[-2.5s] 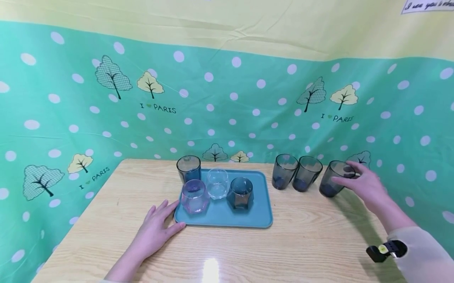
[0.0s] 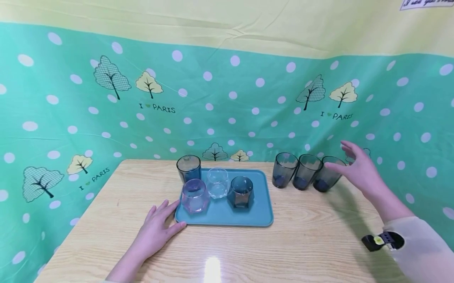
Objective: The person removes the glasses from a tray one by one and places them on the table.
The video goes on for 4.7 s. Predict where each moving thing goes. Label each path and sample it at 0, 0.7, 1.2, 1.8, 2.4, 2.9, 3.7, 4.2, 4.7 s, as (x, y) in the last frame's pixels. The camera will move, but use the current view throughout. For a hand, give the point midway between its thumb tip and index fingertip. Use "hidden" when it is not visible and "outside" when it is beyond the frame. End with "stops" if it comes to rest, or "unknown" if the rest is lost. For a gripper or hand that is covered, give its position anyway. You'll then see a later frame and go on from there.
right hand: (334, 150) (287, 140) (248, 141) (210, 149) (189, 156) (182, 161) stops

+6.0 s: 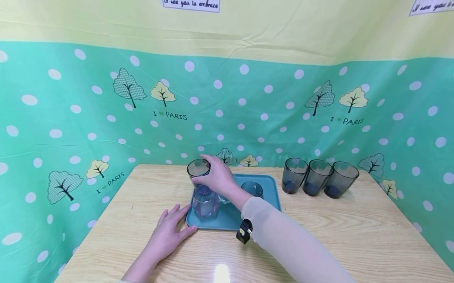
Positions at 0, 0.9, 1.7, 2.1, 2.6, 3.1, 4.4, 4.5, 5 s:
tall smoky gray glass: (200, 174) (206, 160) (233, 156) (250, 160) (269, 166) (296, 170) (367, 189) (370, 189) (380, 186)
right hand: (192, 167) (198, 151) (228, 146) (245, 150) (264, 155) (293, 160) (371, 174) (376, 175) (389, 172)

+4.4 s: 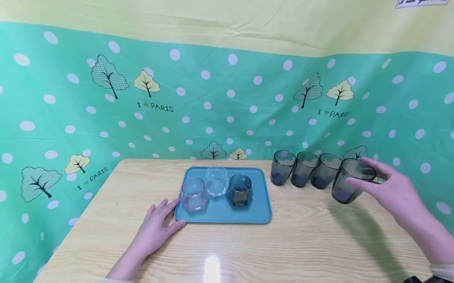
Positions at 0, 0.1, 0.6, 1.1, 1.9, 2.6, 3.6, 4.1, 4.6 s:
tall smoky gray glass: (352, 181) (355, 181) (365, 177) (364, 178) (356, 172) (350, 171) (354, 171) stops
right hand: (356, 167) (360, 167) (373, 164) (371, 165) (361, 162) (355, 160) (360, 154) (353, 144) (320, 145)

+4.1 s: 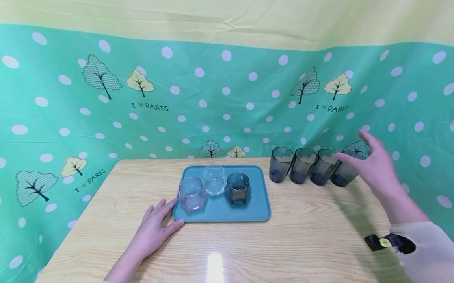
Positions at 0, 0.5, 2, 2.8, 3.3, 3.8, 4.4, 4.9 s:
right hand: (351, 139) (318, 142) (245, 171) (236, 183) stops

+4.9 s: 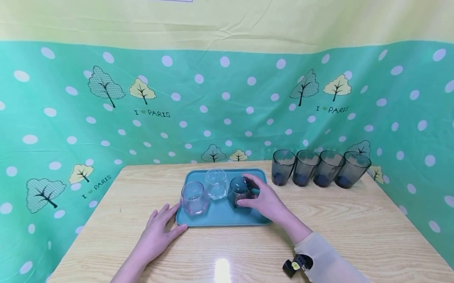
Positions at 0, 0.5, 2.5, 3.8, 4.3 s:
short dark faceted glass: (240, 192) (246, 186) (284, 189) stops
right hand: (238, 188) (244, 183) (284, 185) (285, 189) (285, 189)

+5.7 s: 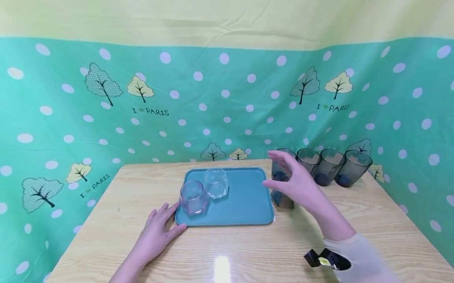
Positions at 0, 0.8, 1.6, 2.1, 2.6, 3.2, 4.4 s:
right hand: (263, 167) (231, 166) (217, 168) (214, 172) (213, 175) (212, 177) (211, 179)

